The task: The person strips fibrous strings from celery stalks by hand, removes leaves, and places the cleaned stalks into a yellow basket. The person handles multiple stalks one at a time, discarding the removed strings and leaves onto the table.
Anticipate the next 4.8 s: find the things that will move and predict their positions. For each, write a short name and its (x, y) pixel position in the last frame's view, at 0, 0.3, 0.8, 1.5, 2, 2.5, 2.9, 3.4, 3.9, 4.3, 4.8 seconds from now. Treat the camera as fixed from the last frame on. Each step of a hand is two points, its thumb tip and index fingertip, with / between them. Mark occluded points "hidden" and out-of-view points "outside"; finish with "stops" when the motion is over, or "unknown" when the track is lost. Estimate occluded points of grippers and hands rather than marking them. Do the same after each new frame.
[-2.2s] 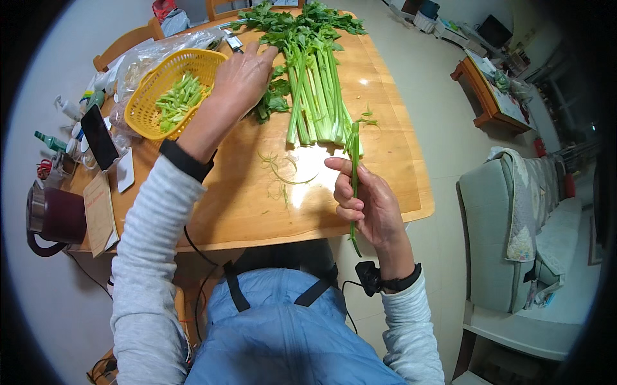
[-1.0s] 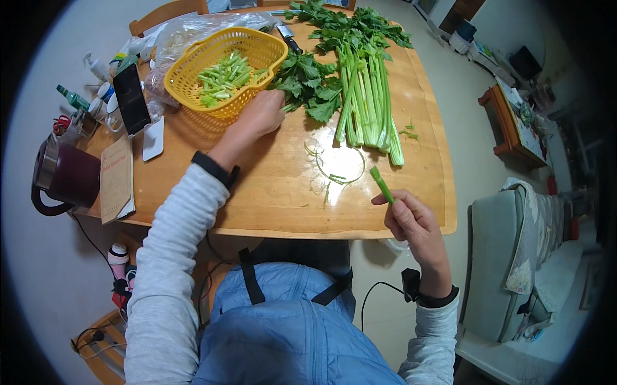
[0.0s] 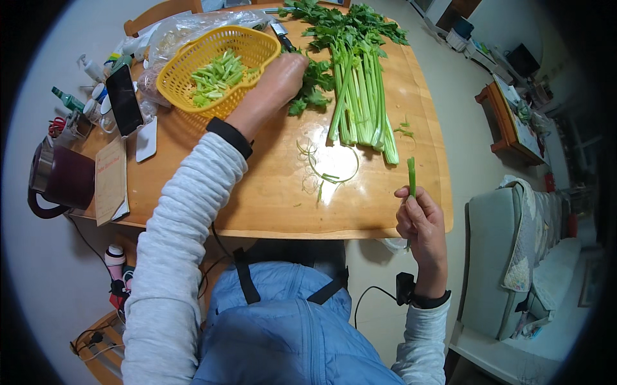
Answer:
thin trimmed celery stalk: (413, 193) (414, 202) (410, 207) (402, 216) (370, 213) (356, 202) (362, 201) (347, 206) (345, 216) (353, 220) (349, 228)
small celery leaf sprig: hidden hidden (310, 109) (286, 135) stops
left hand: (295, 71)/(300, 67) (307, 67)/(310, 60) (291, 112)/(292, 101) (264, 92)/(278, 82) (349, 207)/(370, 193) (320, 198)/(342, 183) (313, 167)/(322, 154) (327, 195)/(329, 188) (323, 185)/(327, 174) (332, 199)/(334, 190) (334, 228)/(331, 226)
right hand: (408, 197)/(397, 192) (411, 208)/(399, 205) (406, 211)/(394, 208) (399, 222)/(387, 219) (367, 217)/(353, 211) (362, 212)/(355, 199) (367, 213)/(354, 202) (346, 219)/(343, 193) (345, 228)/(341, 202) (353, 232)/(345, 208) (352, 228)/(336, 213)

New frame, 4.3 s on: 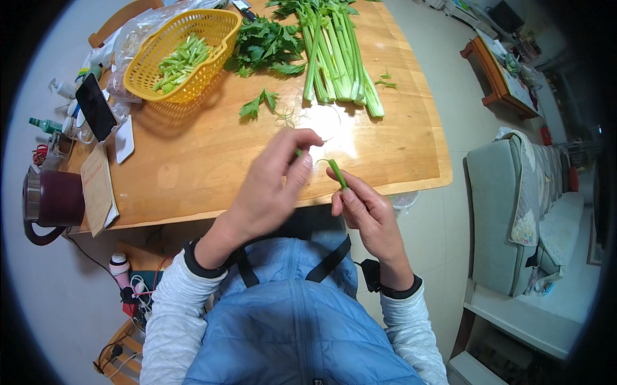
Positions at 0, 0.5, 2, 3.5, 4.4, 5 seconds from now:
thin trimmed celery stalk: (341, 180) (339, 189) (378, 179) (345, 193) (341, 203) (380, 175)
left hand: (312, 158)/(313, 149) (322, 192)/(317, 189) (201, 16)/outside (182, 12)/outside (312, 214)/(312, 208) (251, 168)/(249, 163)
right hand: (343, 193)/(331, 169) (342, 189)/(323, 176) (380, 184)/(363, 174) (352, 188)/(330, 200) (365, 169)/(345, 172) (410, 157)/(393, 154)

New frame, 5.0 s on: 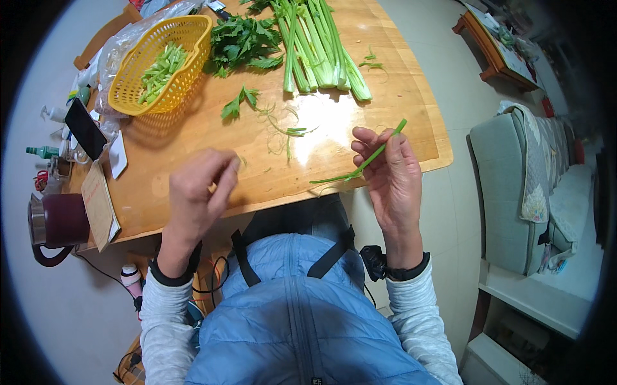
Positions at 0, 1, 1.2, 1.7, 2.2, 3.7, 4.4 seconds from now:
thin trimmed celery stalk: (368, 162) (320, 137) (366, 148) (330, 135) (321, 144) (331, 139) (303, 151)
left hand: (234, 170)/(230, 164) (291, 149)/(294, 154) (259, 126)/(266, 130) (265, 127)/(260, 110) (299, 145)/(306, 140) (270, 144)/(265, 131) (297, 149)/(289, 145)
right hand: (399, 139)/(381, 139) (331, 131)/(330, 124) (360, 146)/(363, 136) (340, 127)/(336, 124) (314, 153)/(321, 138) (337, 145)/(331, 138) (308, 156)/(308, 151)

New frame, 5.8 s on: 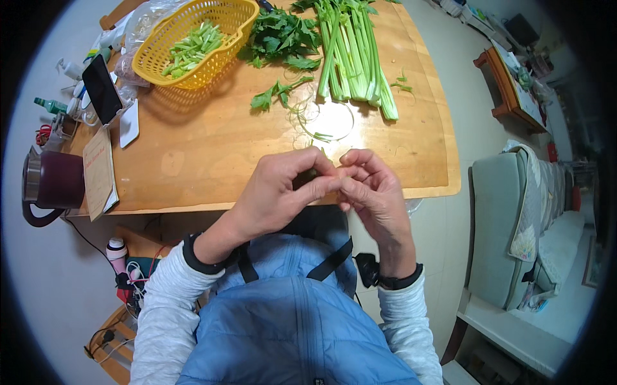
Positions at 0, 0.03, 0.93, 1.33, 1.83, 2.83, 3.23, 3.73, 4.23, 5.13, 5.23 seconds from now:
thin trimmed celery stalk: hidden hidden (341, 166) (289, 169) hidden hidden hidden hidden hidden hidden hidden
tangle of celery strings: (318, 132) (318, 132) (318, 132) (318, 132) (318, 132) (313, 149) (323, 152) (365, 148) (405, 138) (403, 154) (403, 154)
left hand: (334, 181)/(327, 181) (335, 186)/(328, 185) (286, 118)/(297, 119) (284, 140)/(306, 149) (226, 27)/(232, 0) (298, 71)/(310, 65) (292, 97)/(303, 82) (349, 160)/(354, 129) (310, 103)/(310, 96) (348, 66)/(350, 50) (348, 63)/(350, 51)
right hand: (344, 178)/(342, 160) (345, 177)/(341, 159) (345, 166)/(343, 156) (295, 161)/(293, 142) (315, 77)/(309, 74) (334, 152)/(324, 131) (401, 89)/(399, 83) (367, 164)/(376, 130) (358, 166)/(346, 138) (366, 54)/(346, 60) (354, 45)/(336, 52)

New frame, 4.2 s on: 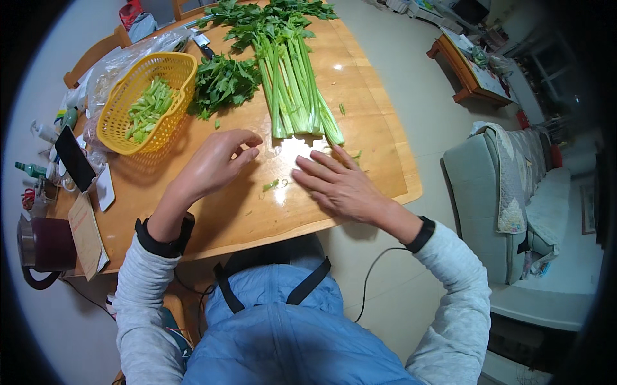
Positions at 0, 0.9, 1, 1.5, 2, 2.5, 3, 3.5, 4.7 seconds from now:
long leafy celery stalk: hidden (286, 67) (282, 58) (358, 63) (350, 84) (352, 97) (363, 98) (449, 245) (388, 226)
tangle of celery strings: (354, 159) (365, 165) stops
left hand: (255, 149)/(256, 141) (278, 111)/(282, 90) (275, 110)/(281, 92) (270, 136)/(275, 137) (294, 154)/(295, 127) (274, 146)/(273, 122) (235, 126)/(240, 100) (347, 191)/(355, 208) (310, 208)/(309, 215)
right hand: (314, 195)/(297, 172) (294, 93)/(279, 101) (279, 90)/(266, 98) (303, 93)/(301, 84) (339, 88)/(319, 96) (352, 92)/(330, 99) (349, 100)/(335, 99) (476, 322)/(458, 277) (395, 205)/(386, 186)

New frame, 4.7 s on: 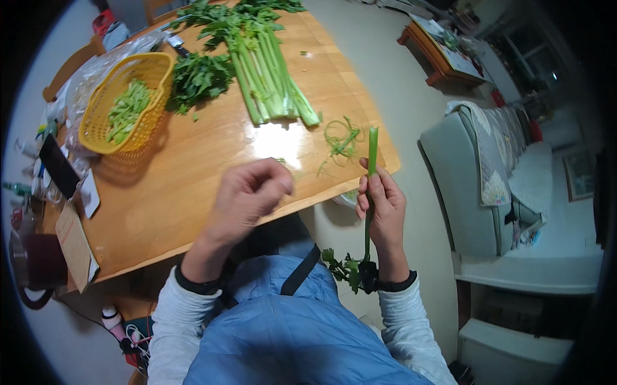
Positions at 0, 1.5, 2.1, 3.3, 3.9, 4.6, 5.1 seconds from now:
long leafy celery stalk: (370, 197) (338, 187) (342, 200) (380, 163) (384, 164) (391, 166) (394, 172)
left hand: (291, 180)/(291, 188) (274, 168)/(282, 160) (254, 172)/(276, 161) (275, 182)/(291, 176) (93, 81)/(97, 71) (128, 83)/(138, 60) (244, 119)/(297, 84)
right hand: (375, 175)/(364, 160) (347, 197)/(345, 182) (360, 199)/(336, 191) (382, 158)/(365, 163) (384, 156)/(374, 164) (390, 162)/(379, 169) (378, 172)/(368, 176)

